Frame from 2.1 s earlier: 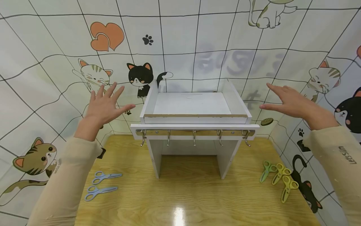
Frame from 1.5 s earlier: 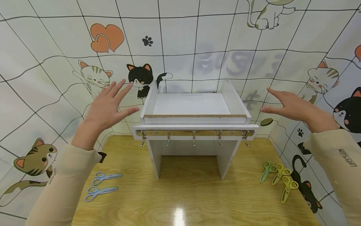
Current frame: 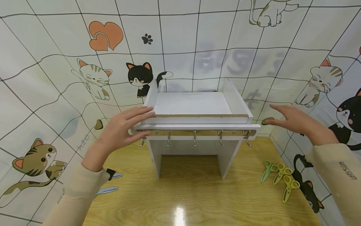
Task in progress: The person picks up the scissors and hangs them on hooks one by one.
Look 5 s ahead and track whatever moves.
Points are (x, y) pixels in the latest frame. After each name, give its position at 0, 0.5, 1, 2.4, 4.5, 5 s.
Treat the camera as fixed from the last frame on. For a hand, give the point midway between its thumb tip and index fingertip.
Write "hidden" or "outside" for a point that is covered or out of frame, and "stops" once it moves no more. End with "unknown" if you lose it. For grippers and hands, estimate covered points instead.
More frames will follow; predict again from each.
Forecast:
right hand: (270, 113) (271, 120) (274, 132) (287, 160) unknown

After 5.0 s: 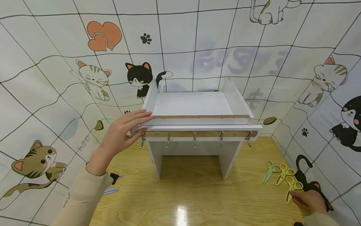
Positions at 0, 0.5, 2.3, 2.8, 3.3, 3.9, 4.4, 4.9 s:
yellow craft scissors: (292, 188) (292, 188) (289, 163) (284, 152) (277, 149) (264, 153) (258, 155) (249, 158)

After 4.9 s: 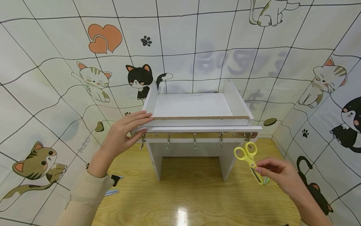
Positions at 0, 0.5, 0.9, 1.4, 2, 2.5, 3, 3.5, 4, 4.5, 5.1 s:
yellow craft scissors: (249, 159) (248, 159) (245, 154) stops
right hand: (258, 168) (257, 167) (257, 163) (265, 159) (277, 159) (283, 164) (286, 166) (286, 168) (287, 174) unknown

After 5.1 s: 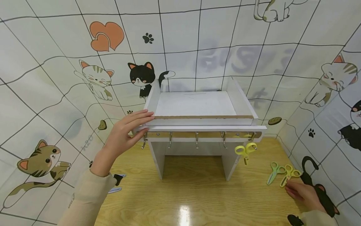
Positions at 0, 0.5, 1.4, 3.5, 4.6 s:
yellow craft scissors: (289, 175) (290, 175) (292, 176) (299, 133) (265, 136)
right hand: (289, 182) (288, 183) (289, 185) (299, 148) (272, 155)

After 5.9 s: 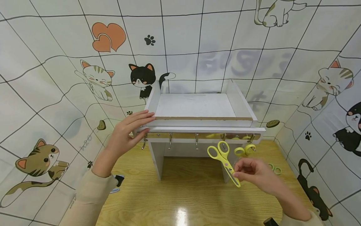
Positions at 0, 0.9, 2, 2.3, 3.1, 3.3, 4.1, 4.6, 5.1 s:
right hand: (237, 175) (236, 171) (266, 172) (275, 171) unknown

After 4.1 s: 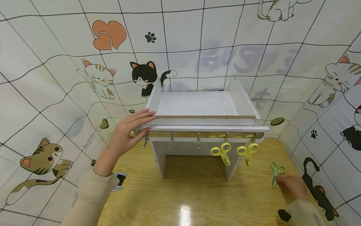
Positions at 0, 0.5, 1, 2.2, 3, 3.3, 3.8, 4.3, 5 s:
green craft scissors: (276, 173) (277, 173) (276, 174) (278, 166) (287, 147) (293, 135) (290, 130) (256, 139) (214, 157)
right hand: (279, 181) (281, 182) (278, 180) (282, 169) unknown

